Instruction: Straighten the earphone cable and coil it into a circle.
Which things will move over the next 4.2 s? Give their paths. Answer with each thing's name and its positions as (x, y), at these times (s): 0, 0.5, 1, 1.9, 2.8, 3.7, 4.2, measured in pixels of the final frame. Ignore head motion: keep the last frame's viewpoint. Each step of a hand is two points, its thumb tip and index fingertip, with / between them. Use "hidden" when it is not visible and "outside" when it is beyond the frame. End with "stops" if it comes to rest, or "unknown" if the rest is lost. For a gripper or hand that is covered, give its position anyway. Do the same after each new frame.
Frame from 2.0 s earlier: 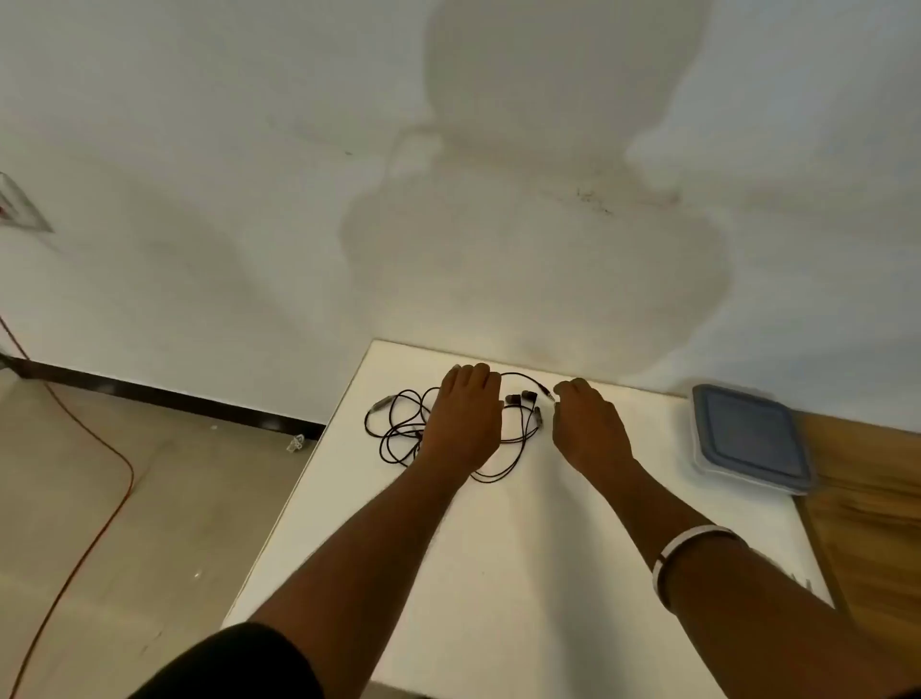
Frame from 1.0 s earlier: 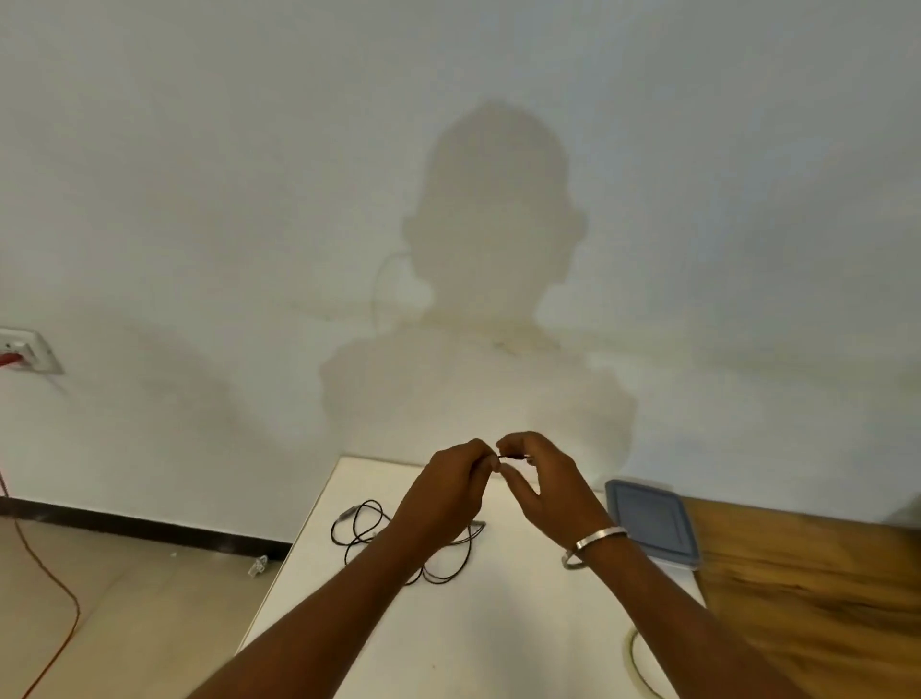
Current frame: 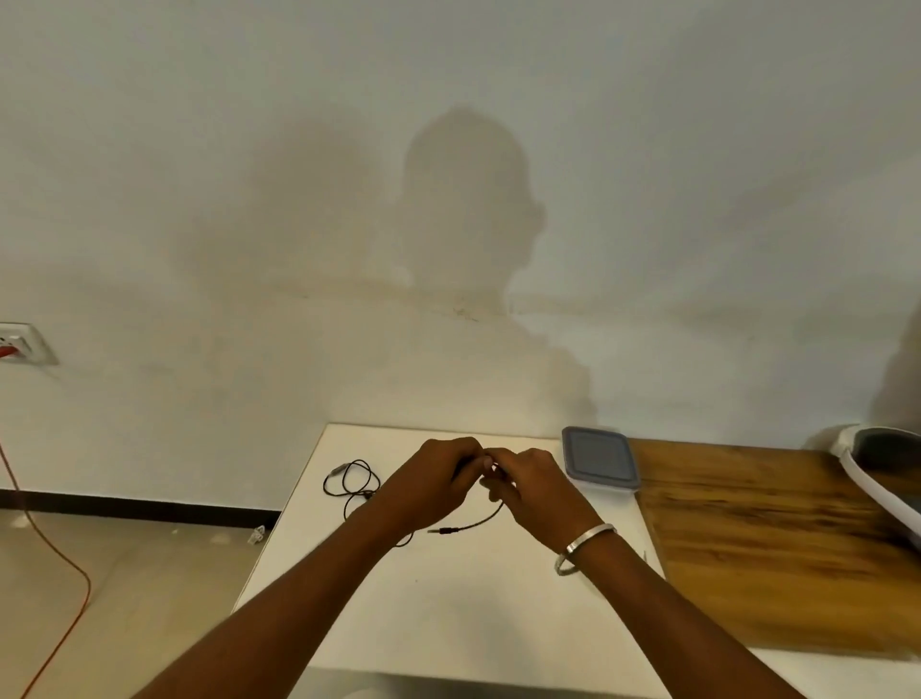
black earphones with straight plug: (468, 497) (442, 502) (443, 518) (444, 510) (475, 510) (487, 549) (498, 527)
left hand: (486, 458)/(482, 478) (463, 457)/(461, 473) (485, 451)/(483, 462) (479, 454)/(470, 470) (478, 446)/(474, 461) (476, 450)/(469, 467) (455, 442)/(448, 460)
right hand: (484, 473)/(477, 460) (554, 449)/(553, 456) (491, 456)/(485, 449) (514, 458)/(492, 447) (506, 451)/(489, 444) (500, 455)/(482, 448) (538, 454)/(538, 427)

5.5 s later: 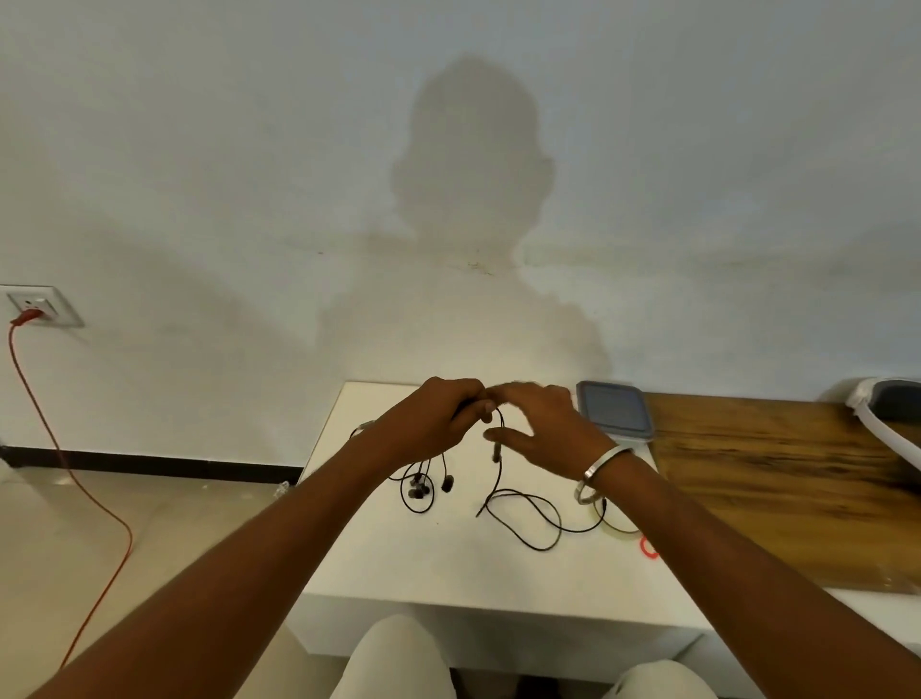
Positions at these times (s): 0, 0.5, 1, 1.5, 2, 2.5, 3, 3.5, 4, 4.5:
black earphones with straight plug: (499, 483) (525, 483) (520, 491) (509, 471) (487, 498) (500, 496) (484, 504) (489, 512) (494, 498) (479, 458)
left hand: (488, 401)/(480, 417) (449, 428)/(473, 418) (501, 429)/(511, 404) (468, 396)/(478, 418) (485, 397)/(484, 420) (475, 421)/(476, 445) (505, 410)/(526, 423) (476, 420)/(498, 436) (501, 434)/(524, 461) (472, 387)/(503, 388)
right hand: (487, 425)/(484, 399) (529, 381)/(521, 387) (514, 393)/(506, 395) (565, 379)/(558, 381) (493, 429)/(487, 396) (522, 388)/(511, 399) (493, 439)/(490, 451) (480, 453)/(469, 469) (505, 413)/(503, 423) (470, 460)/(458, 460)

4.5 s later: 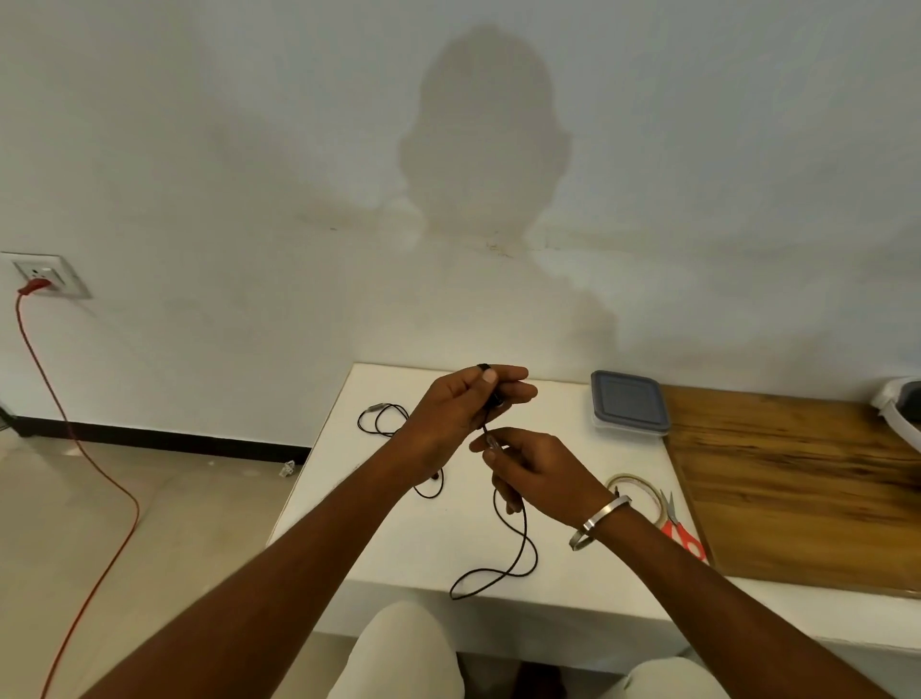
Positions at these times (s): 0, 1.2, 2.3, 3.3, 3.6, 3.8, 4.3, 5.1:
black earphones with straight plug: (497, 447) (492, 421) (488, 411) (496, 464) (490, 418) (479, 400) (478, 441) (486, 419)
left hand: (491, 373)/(523, 374) (486, 373)/(523, 377) (479, 377)/(527, 386) (499, 415)/(536, 474) (480, 377)/(533, 405) (471, 368)/(521, 376) (481, 401)/(511, 456) (482, 376)/(493, 410)
right hand: (487, 448)/(474, 448) (492, 449)/(479, 462) (499, 453)/(483, 472) (513, 420)/(508, 419) (504, 448)/(490, 462) (481, 485)/(465, 475) (505, 437)/(499, 434) (487, 453)/(479, 472)

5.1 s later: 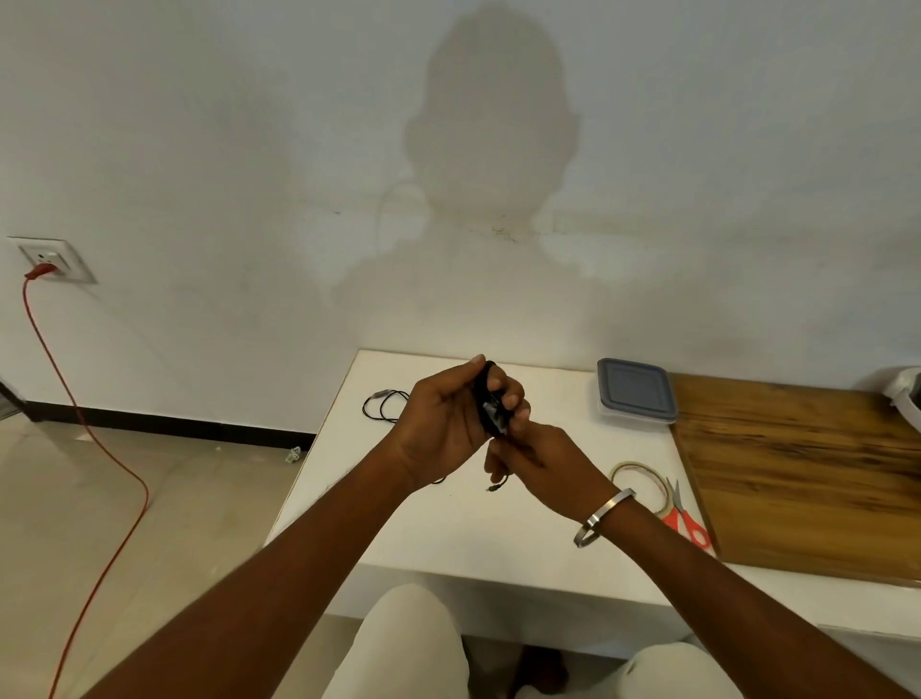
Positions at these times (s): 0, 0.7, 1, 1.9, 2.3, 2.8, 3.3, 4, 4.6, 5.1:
black earphones with straight plug: (492, 404) (475, 436) (485, 460) (473, 456) (471, 466) (472, 461) (493, 460) (499, 457) (506, 460) (517, 444)
left hand: (488, 360)/(500, 394) (485, 397)/(507, 441) (503, 415)/(511, 474) (483, 422)/(458, 445) (483, 432)/(457, 452) (481, 426)/(452, 444) (491, 428)/(465, 450) (492, 424)/(476, 451) (514, 436)/(507, 450) (518, 425)/(510, 437)
right hand: (492, 438)/(485, 457) (503, 438)/(496, 438) (509, 420)/(502, 420) (504, 451)/(481, 421) (501, 459)/(479, 432) (497, 453)/(476, 427) (509, 445)/(487, 428) (507, 450)/(498, 422) (521, 419)/(511, 435) (528, 419)/(526, 397)

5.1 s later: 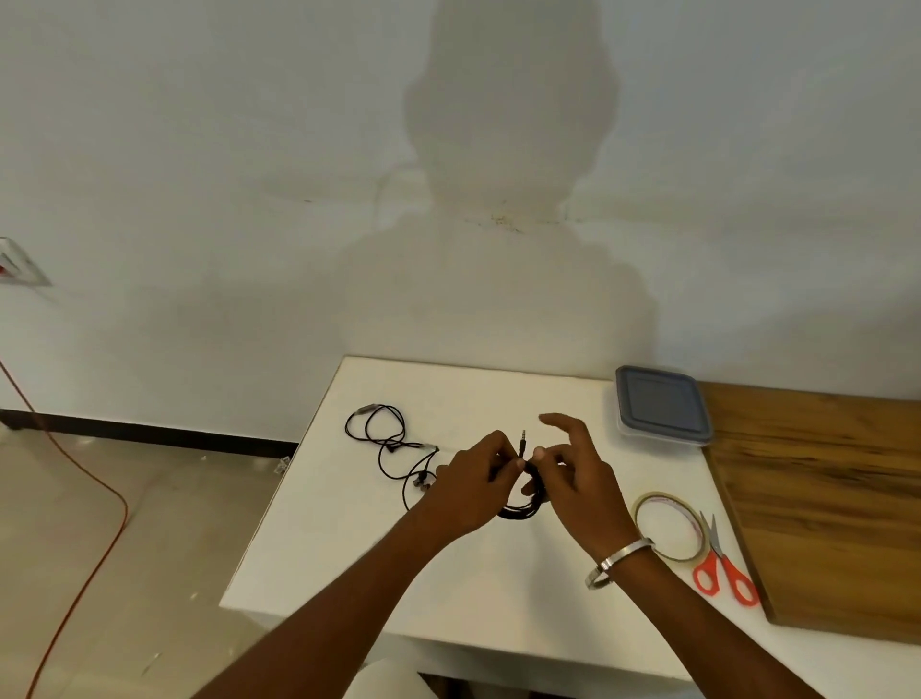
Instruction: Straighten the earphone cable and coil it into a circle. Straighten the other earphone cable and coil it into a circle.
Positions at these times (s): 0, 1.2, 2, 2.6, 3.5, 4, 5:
black earphones with straight plug: (521, 487) (549, 446) (542, 446) stops
black earphones with angled plug: (393, 447) (393, 447) (393, 447) (393, 447) (378, 444) (380, 487) (539, 671)
left hand: (523, 457)/(512, 471) (540, 440)/(527, 424) (402, 406)/(414, 402) (363, 442)/(363, 406) (395, 407)/(401, 410) (463, 364)/(481, 367) (470, 383)/(468, 393)
right hand: (535, 452)/(532, 425) (560, 439)/(569, 437) (498, 424)/(488, 419) (407, 441)/(397, 416) (439, 432)/(408, 404) (482, 385)/(474, 349) (582, 370)/(575, 371)

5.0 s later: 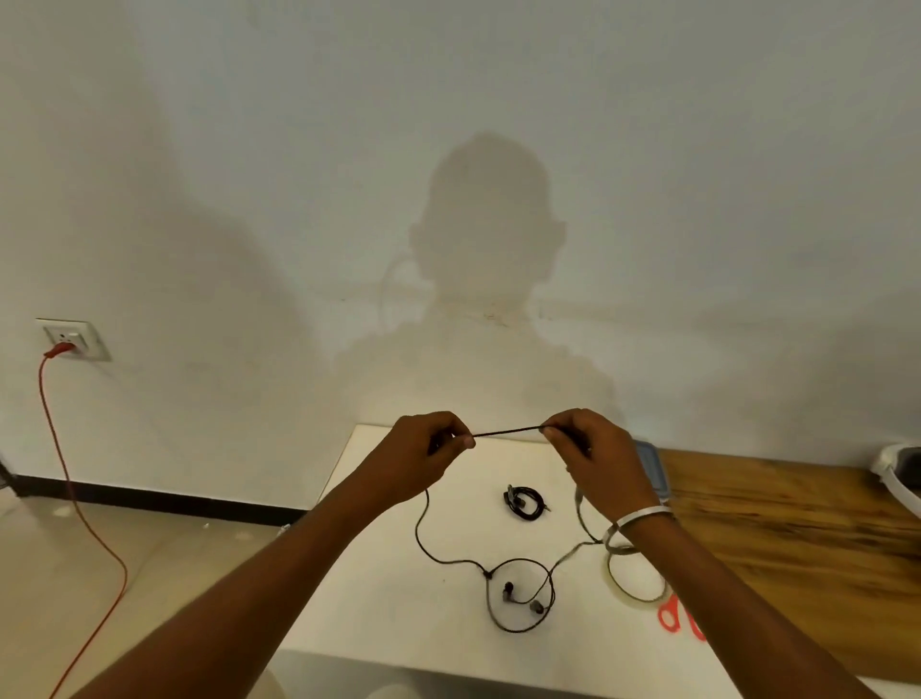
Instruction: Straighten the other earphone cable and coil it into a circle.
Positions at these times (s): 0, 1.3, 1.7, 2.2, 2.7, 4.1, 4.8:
black earphones with angled plug: (511, 565) (518, 539) (505, 546) (481, 560) (470, 568) (466, 541) (468, 557)
left hand: (470, 437)/(468, 445) (364, 433)/(373, 431) (384, 499)/(385, 503) (460, 516)/(467, 559) (457, 548)/(441, 564) (484, 446)/(483, 468) (503, 469)/(492, 489)
right hand: (548, 428)/(544, 429) (603, 479)/(605, 486) (608, 514)/(605, 516) (506, 542)/(490, 533) (473, 513)/(472, 514) (592, 463)/(580, 481) (532, 458)/(522, 467)

